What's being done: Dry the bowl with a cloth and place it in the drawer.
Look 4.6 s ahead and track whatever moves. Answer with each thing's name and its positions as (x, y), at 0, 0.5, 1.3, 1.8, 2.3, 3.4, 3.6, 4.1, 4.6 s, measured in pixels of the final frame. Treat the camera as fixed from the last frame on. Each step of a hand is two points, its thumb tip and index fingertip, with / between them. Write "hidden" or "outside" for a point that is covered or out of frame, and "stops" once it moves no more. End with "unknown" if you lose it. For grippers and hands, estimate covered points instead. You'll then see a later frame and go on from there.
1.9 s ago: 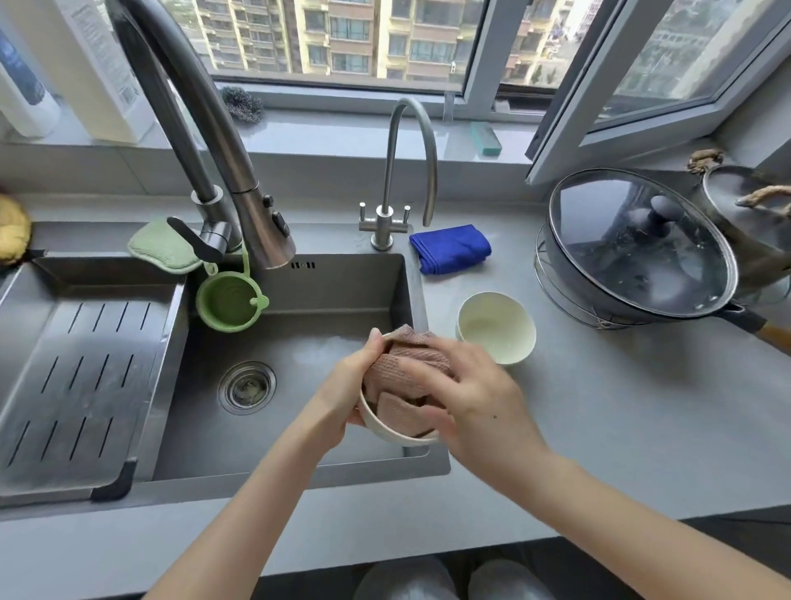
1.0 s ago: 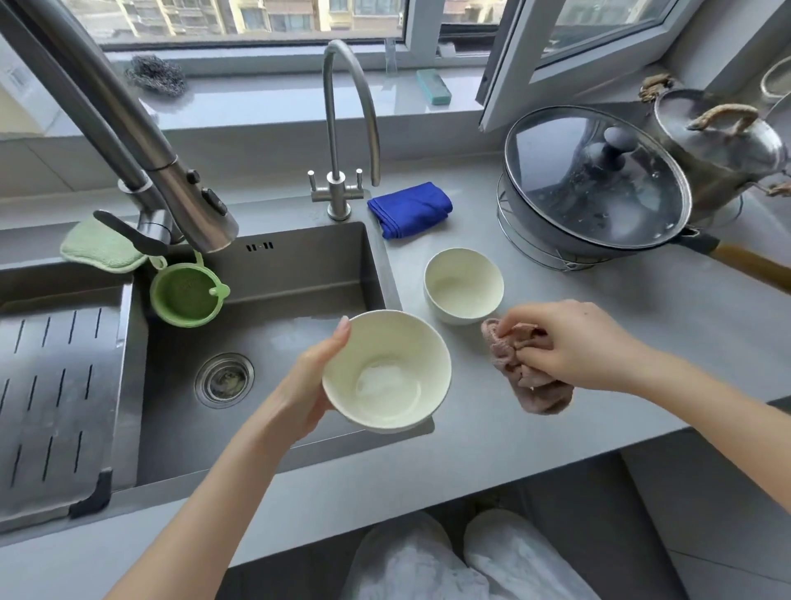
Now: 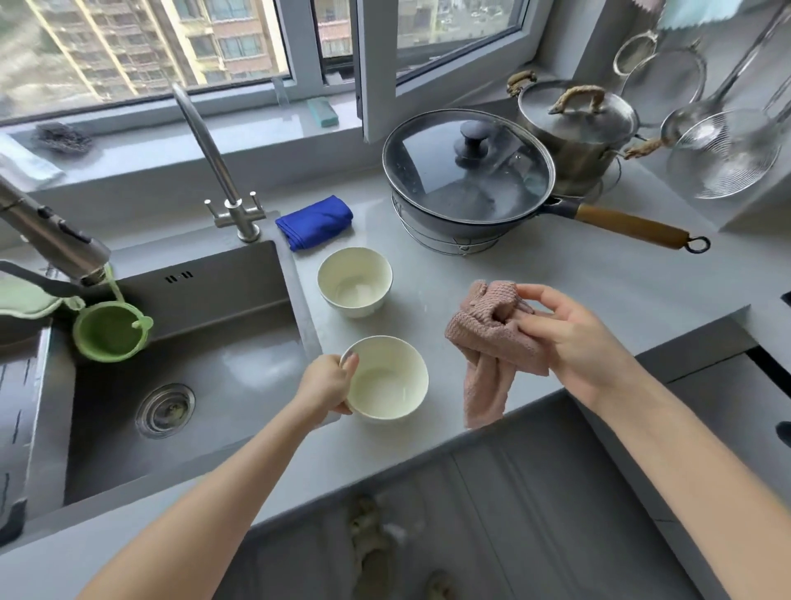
pink dish cloth: (494, 340) (318, 316) (193, 338) (213, 347) (227, 356) (186, 331) (200, 336) (206, 327) (258, 279)
left hand: (353, 351)/(355, 374) (254, 283)/(315, 277) (194, 279)/(256, 289) (221, 290)/(202, 319) (218, 327)/(210, 334) (214, 284)/(178, 307) (230, 299)/(193, 313) (234, 290)/(224, 310) (256, 338)/(262, 362)
right hand: (506, 314)/(498, 291) (335, 308)/(321, 290) (150, 347)/(185, 348) (209, 382)/(204, 359) (220, 372)/(216, 376) (161, 358)/(202, 342) (184, 374)/(207, 347) (170, 362)/(190, 353) (239, 267)/(243, 275)

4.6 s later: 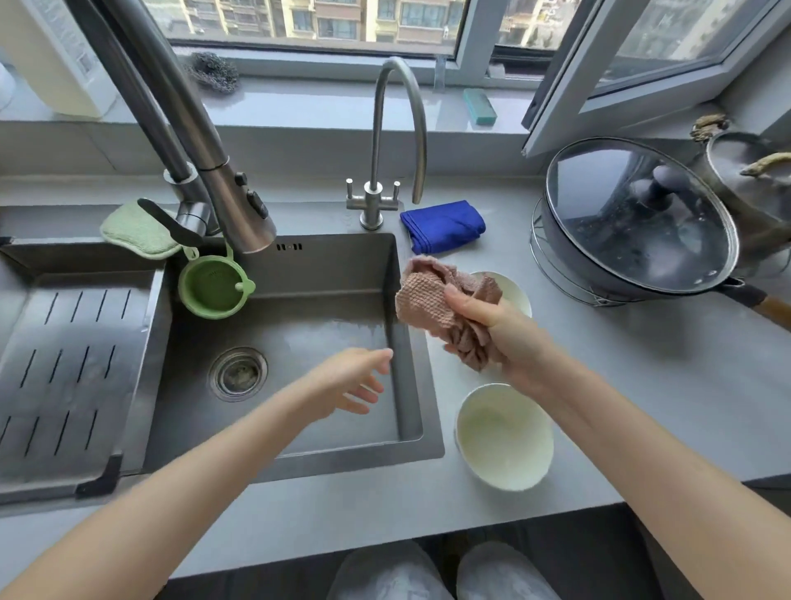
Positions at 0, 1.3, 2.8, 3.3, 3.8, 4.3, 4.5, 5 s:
cream ceramic bowl: (504, 437) (444, 341) hidden hidden hidden outside outside hidden
pink dish cloth: (445, 309) (602, 338) hidden hidden hidden outside outside outside
left hand: (392, 352)/(389, 379) (426, 366)/(433, 342) outside unknown
right hand: (434, 292)/(424, 297) (605, 329)/(586, 298) unknown

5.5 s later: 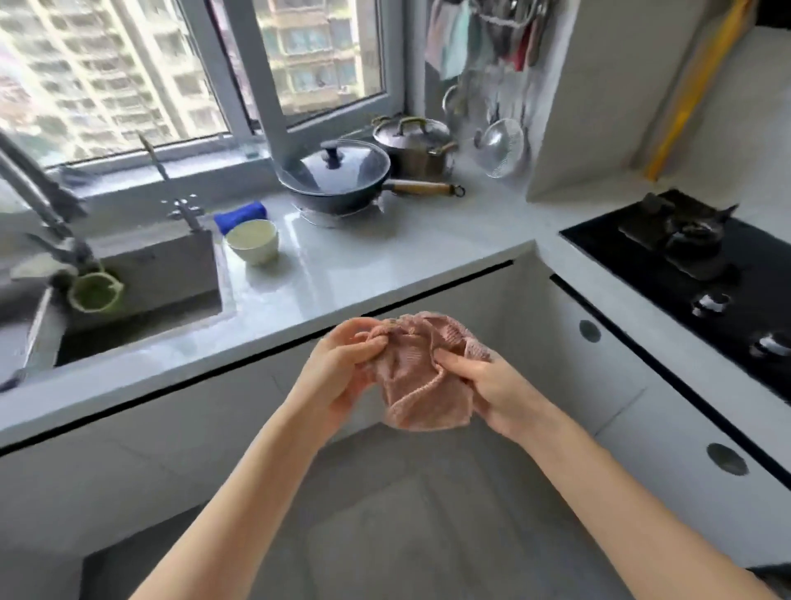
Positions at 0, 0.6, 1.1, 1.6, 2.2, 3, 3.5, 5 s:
cream ceramic bowl: (253, 241) (253, 241) (247, 244) (176, 262) (126, 279) (143, 287) (138, 282) (156, 273)
pink dish cloth: (424, 369) (281, 239) (269, 196) (168, 186) (132, 206) (141, 288) (151, 223) (127, 264)
left hand: (386, 347)/(391, 337) (223, 263)/(224, 272) (231, 257)/(238, 255) (148, 240)/(164, 255) (110, 249)/(122, 267) (140, 259)/(143, 279) (123, 255)/(138, 275) (154, 245)/(150, 263)
right hand: (429, 353)/(415, 341) (281, 223)/(271, 209) (273, 189)/(266, 169) (168, 179)/(168, 171) (129, 202)/(133, 197) (148, 288)/(131, 287) (159, 221)/(146, 206) (123, 262)/(112, 268)

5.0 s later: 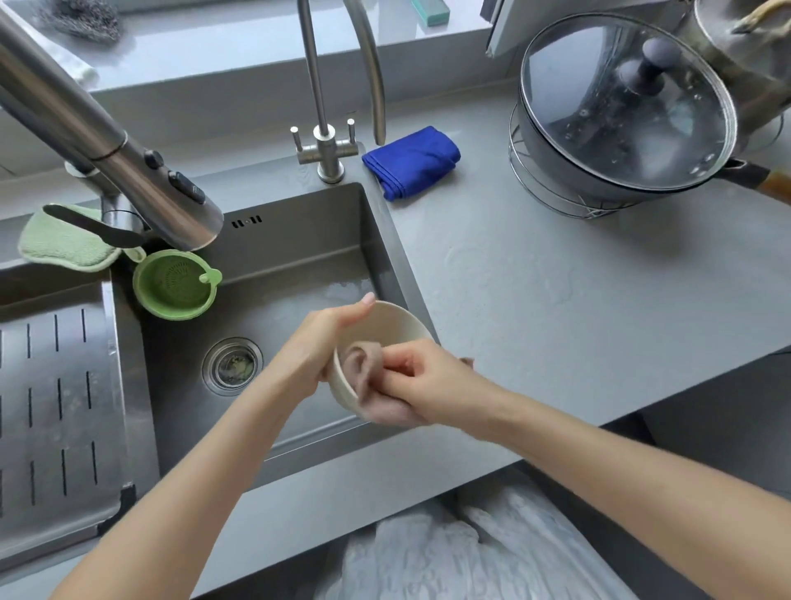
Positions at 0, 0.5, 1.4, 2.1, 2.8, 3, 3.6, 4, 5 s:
cream ceramic bowl: (381, 353) (379, 312) (417, 267) (405, 259) (599, 338) (764, 444) outside hidden outside
pink dish cloth: (377, 386) (419, 335) (444, 310) (423, 294) (579, 364) (707, 464) outside hidden outside
left hand: (379, 298)/(376, 338) (363, 281)/(390, 288) (426, 279)/(414, 248) (402, 266)/(433, 238) (533, 321)/(560, 312) (643, 408)/(665, 414) outside outside outside
right hand: (362, 372)/(354, 399) (422, 295)/(406, 273) (439, 274)/(453, 238) (436, 240)/(459, 211) (633, 328)/(656, 287) (744, 425)/(786, 382) outside unknown

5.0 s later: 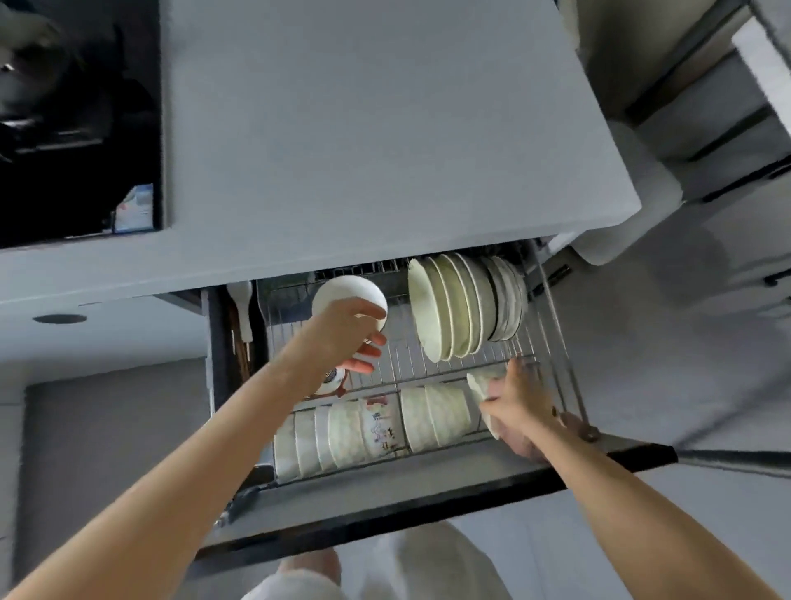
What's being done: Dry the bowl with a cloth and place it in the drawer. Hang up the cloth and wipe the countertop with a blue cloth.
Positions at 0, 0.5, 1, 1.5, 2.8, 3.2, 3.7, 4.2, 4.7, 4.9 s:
cream ceramic bowl: (489, 398) (465, 403) (471, 412) hidden hidden hidden hidden hidden hidden hidden
pink dish cloth: (525, 427) (487, 424) (427, 363) (248, 322) hidden hidden hidden hidden hidden hidden
left hand: (370, 327)/(389, 317) (332, 361)/(352, 345) (330, 368)/(338, 350) (225, 342)/(216, 334) unknown
right hand: (482, 400)/(510, 363) (449, 400)/(481, 377) (392, 353)/(400, 328) (163, 298)/(179, 266) unknown

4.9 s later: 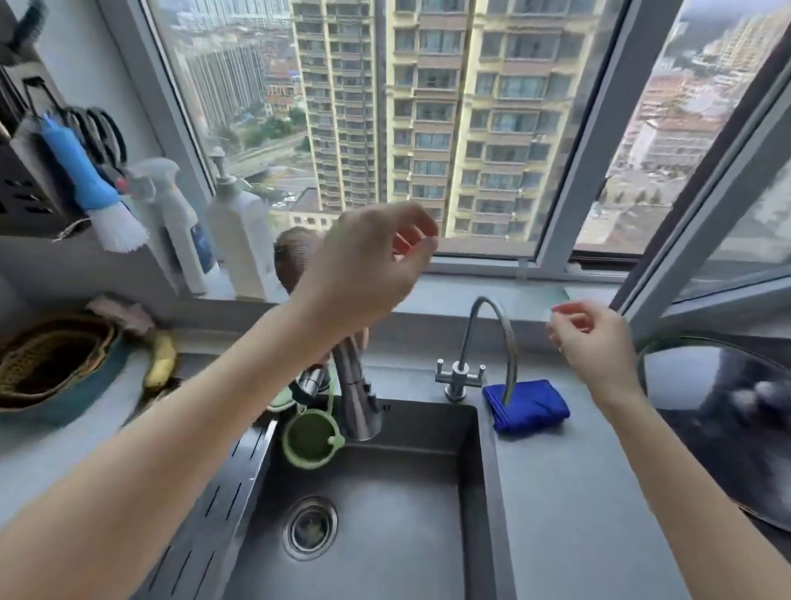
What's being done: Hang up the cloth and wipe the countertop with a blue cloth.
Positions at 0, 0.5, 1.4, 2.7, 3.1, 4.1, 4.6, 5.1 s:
blue cloth: (526, 406) (526, 410) outside (524, 527) (672, 588) (509, 534) outside outside
left hand: (430, 239)/(435, 232) (500, 450)/(504, 455) (447, 511)/(459, 513) (443, 454)/(449, 459) (445, 439)/(452, 443) (411, 460)/(420, 466) (397, 508)/(408, 518) (361, 524)/(371, 531)
right hand: (552, 317)/(546, 314) (556, 429)/(523, 397) outside (516, 538)/(522, 502) (663, 571)/(703, 551) (535, 584)/(493, 560) outside outside

